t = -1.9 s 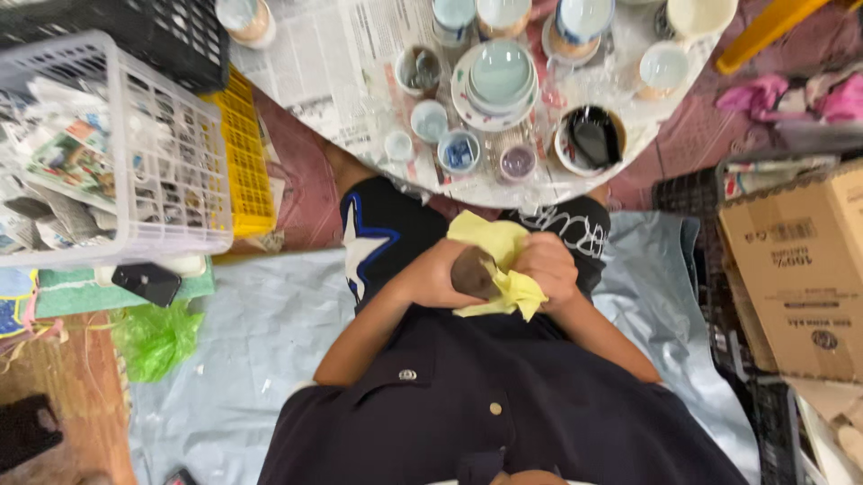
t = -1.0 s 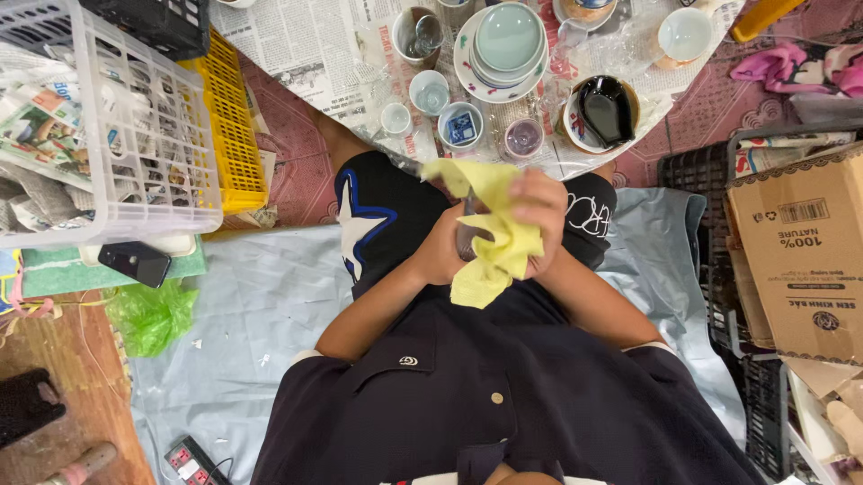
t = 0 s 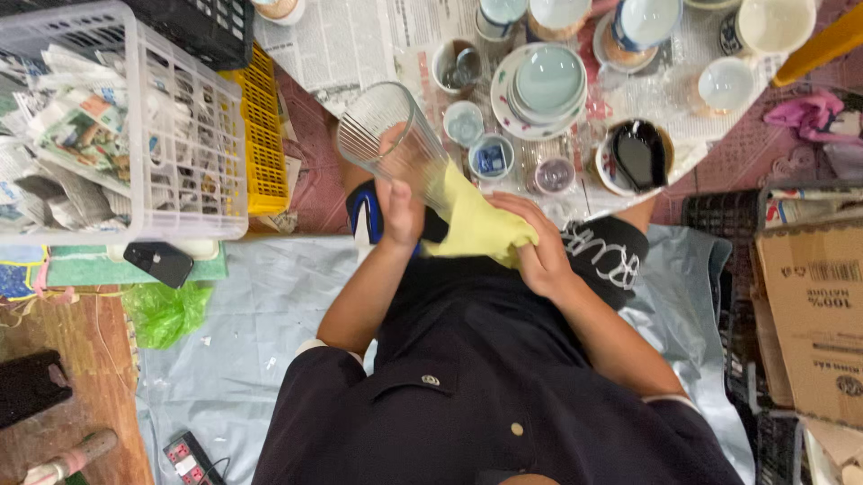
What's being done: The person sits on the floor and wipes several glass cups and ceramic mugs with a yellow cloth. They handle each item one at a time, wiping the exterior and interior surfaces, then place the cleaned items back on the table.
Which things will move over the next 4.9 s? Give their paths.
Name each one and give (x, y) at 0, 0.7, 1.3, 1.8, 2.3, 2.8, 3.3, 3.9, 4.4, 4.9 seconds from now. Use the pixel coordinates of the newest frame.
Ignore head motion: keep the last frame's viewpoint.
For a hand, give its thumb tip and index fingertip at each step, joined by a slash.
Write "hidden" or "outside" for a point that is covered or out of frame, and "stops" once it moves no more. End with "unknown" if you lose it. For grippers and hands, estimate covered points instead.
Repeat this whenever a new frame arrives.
yellow cloth: (477, 226) (448, 145) (463, 102) (464, 110) (461, 122) (461, 132) (471, 160) (466, 188) (490, 244) (523, 229)
tall clear ribbed glass: (395, 141) outside outside outside outside outside hidden hidden hidden hidden
white ceramic cup with blue emblem: hidden outside outside outside outside outside (392, 103) (445, 229) (464, 279) (455, 264)
left hand: (404, 187)/(407, 125) outside outside outside outside outside (362, 103)/(407, 56) (416, 221)/(453, 182) (443, 287)/(477, 224) (431, 274)/(476, 227)
right hand: (515, 234)/(495, 199) (498, 165)/(471, 113) (507, 109)/(490, 67) (513, 127)/(487, 80) (508, 138)/(482, 92) (508, 140)/(482, 100) (517, 143)/(495, 121) (512, 221)/(491, 180) (555, 247)/(497, 217) (574, 203)/(565, 201)

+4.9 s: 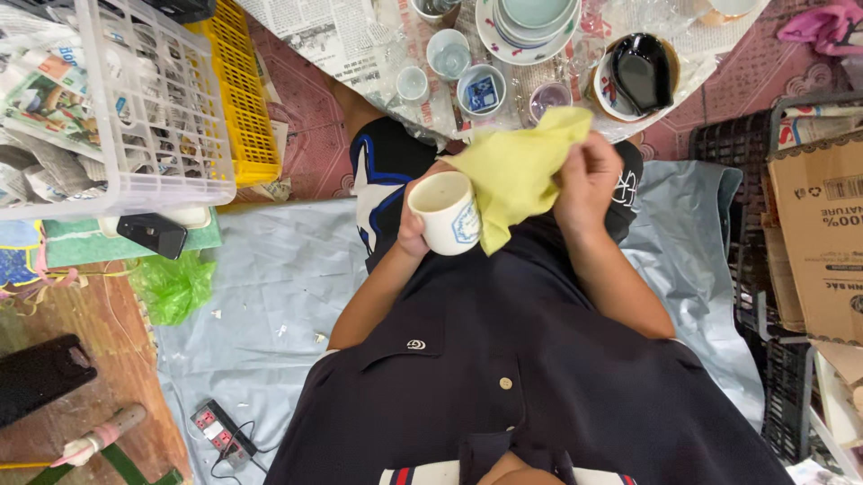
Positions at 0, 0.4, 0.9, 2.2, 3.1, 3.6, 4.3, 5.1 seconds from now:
yellow cloth: (518, 172) (466, 197) (493, 200) (511, 180) (537, 186) (517, 208) (490, 199) (510, 175)
white ceramic cup with blue emblem: (446, 213) (457, 206) (473, 196) (490, 187) (522, 204) (501, 211) (479, 187) (497, 208)
left hand: (419, 222)/(466, 173) (455, 204)/(479, 152) (478, 230)/(461, 151) (479, 228)/(470, 219) (489, 233)/(492, 187) (493, 234)/(480, 173) (469, 197)/(472, 171) (473, 229)/(488, 166)
right hand: (571, 139)/(561, 138) (491, 209)/(488, 190) (477, 224)/(480, 155) (489, 225)/(507, 166) (517, 224)/(533, 162) (481, 244)/(512, 181) (476, 223)/(496, 173) (515, 164)/(492, 149)

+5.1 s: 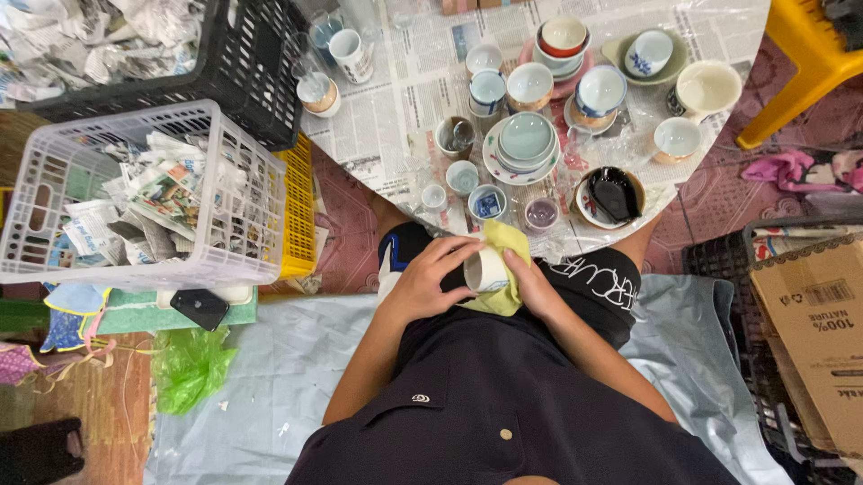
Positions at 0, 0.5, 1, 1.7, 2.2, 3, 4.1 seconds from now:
yellow cloth: (506, 263) (524, 253) (516, 279) (526, 263) (531, 254) (521, 256) (507, 270)
white ceramic cup with blue emblem: (487, 269) (498, 269) (485, 280) (493, 277) (502, 274) (480, 284) (467, 272)
left hand: (472, 295)/(482, 244) (486, 298)/(487, 240) (486, 307)/(477, 254) (498, 305)/(480, 247) (494, 300)/(486, 245) (484, 314)/(480, 253) (464, 287)/(481, 259)
right hand: (509, 252)/(491, 243) (521, 273)/(512, 240) (499, 297)/(509, 257) (517, 282)/(518, 249) (545, 264)/(510, 244) (542, 261)/(518, 241) (519, 290)/(549, 250)

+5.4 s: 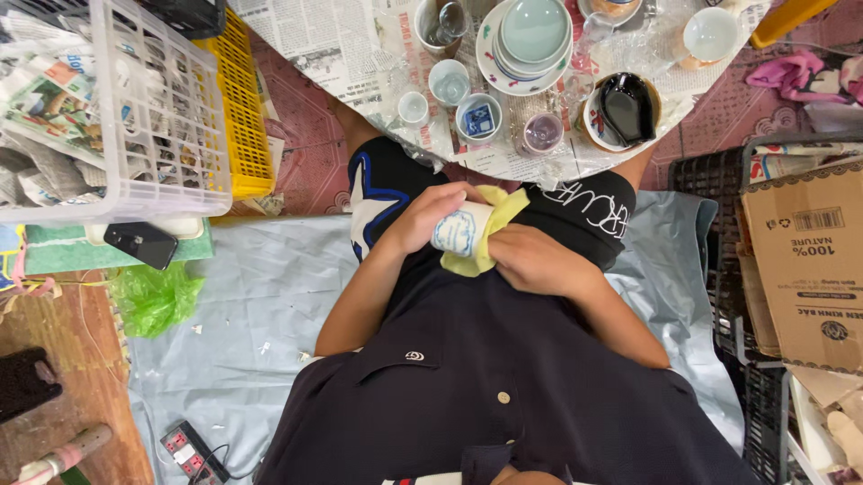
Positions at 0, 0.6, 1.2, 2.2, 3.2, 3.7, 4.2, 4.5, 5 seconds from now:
yellow cloth: (491, 226) (494, 217) (499, 222) (492, 214) (495, 213) (490, 221) (501, 209) (503, 207) (515, 183)
white ceramic cup with blue emblem: (461, 229) (469, 220) (474, 214) (462, 220) (468, 219) (462, 220) (467, 211) stops
left hand: (463, 197)/(485, 205) (458, 193)/(481, 193) (458, 237)/(469, 179) (442, 249)/(458, 190) (434, 230)/(450, 173) (441, 218)/(455, 195) (454, 232)/(456, 178) (460, 241)/(456, 174) (450, 234)/(456, 180)
right hand: (496, 266)/(482, 254) (486, 252)/(486, 239) (475, 248)/(474, 229) (472, 252)/(473, 241) (465, 257)/(465, 236) (464, 253)/(465, 234) (467, 248)/(468, 225) (470, 244)/(472, 225) (467, 268)/(490, 209)

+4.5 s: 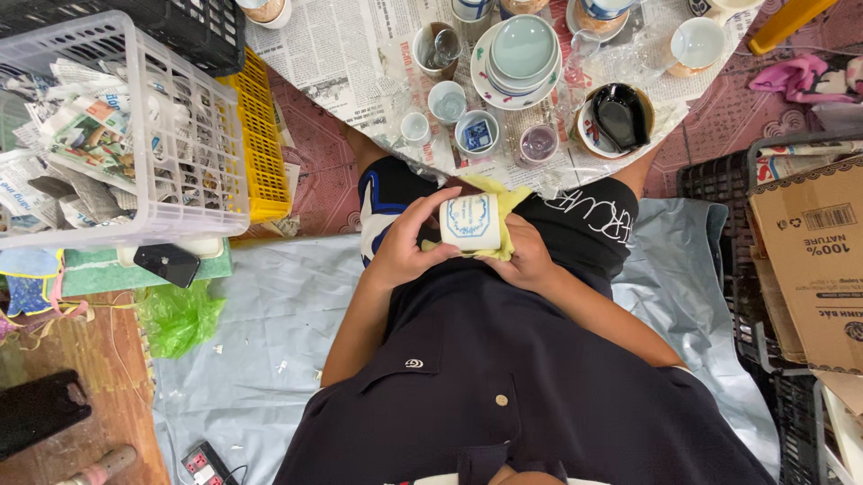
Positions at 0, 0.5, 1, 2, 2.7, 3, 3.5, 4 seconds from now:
yellow cloth: (502, 220) (510, 196) (467, 227) (466, 207) (451, 218) (476, 245) (515, 197) (458, 238)
white ceramic cup with blue emblem: (469, 222) (467, 224) (441, 225) (429, 262) (406, 241) (433, 259) (433, 215) (443, 220)
left hand: (461, 252)/(454, 190) (450, 246)/(456, 196) (420, 214)/(451, 194) (402, 229)/(452, 220) (383, 208)/(433, 192) (412, 219)/(458, 220) (398, 194)/(434, 185) (428, 204)/(456, 193)
right hand: (472, 256)/(473, 237) (469, 279)/(487, 221) (493, 246)/(495, 232) (487, 237)/(495, 230) (524, 209)/(528, 186) (486, 237)/(484, 218) (584, 200)/(573, 200) (473, 252)/(470, 235)

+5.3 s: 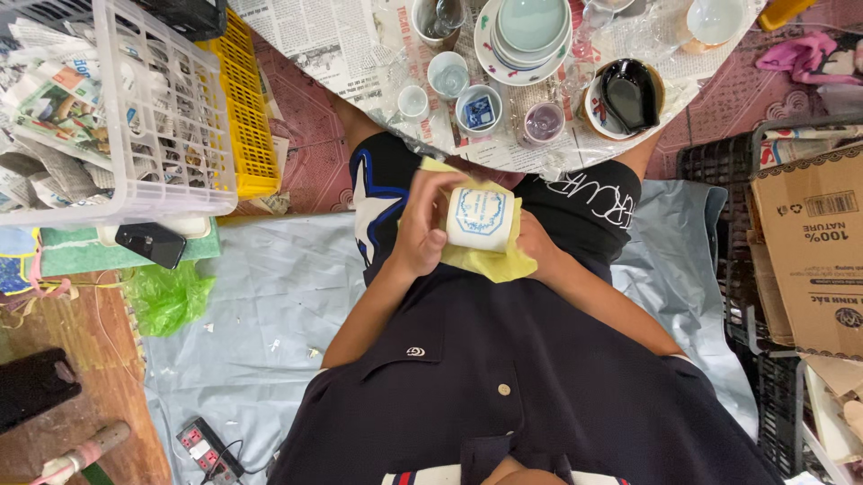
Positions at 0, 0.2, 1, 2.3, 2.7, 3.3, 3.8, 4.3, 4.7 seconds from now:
yellow cloth: (488, 253) (482, 251) (472, 243) (483, 230) (484, 239) (486, 242) (486, 242) (486, 250) (478, 260)
white ceramic cup with blue emblem: (479, 217) (480, 214) (474, 207) (490, 196) (480, 205) (480, 204) (484, 201) (488, 214) (492, 217)
left hand: (440, 235)/(455, 176) (441, 229)/(457, 183) (450, 230)/(468, 175) (449, 206)/(464, 199) (457, 218)/(468, 199) (464, 238)/(458, 185) (468, 235)/(461, 175) (460, 243)/(470, 194) (472, 256)/(473, 187)
right hand: (475, 253)/(464, 220) (483, 248)/(469, 211) (475, 246)/(472, 222) (501, 220)/(501, 207) (484, 241)/(488, 225) (486, 237)/(486, 219) (500, 227)/(491, 202) (485, 245)/(476, 214) (484, 247)/(471, 217)

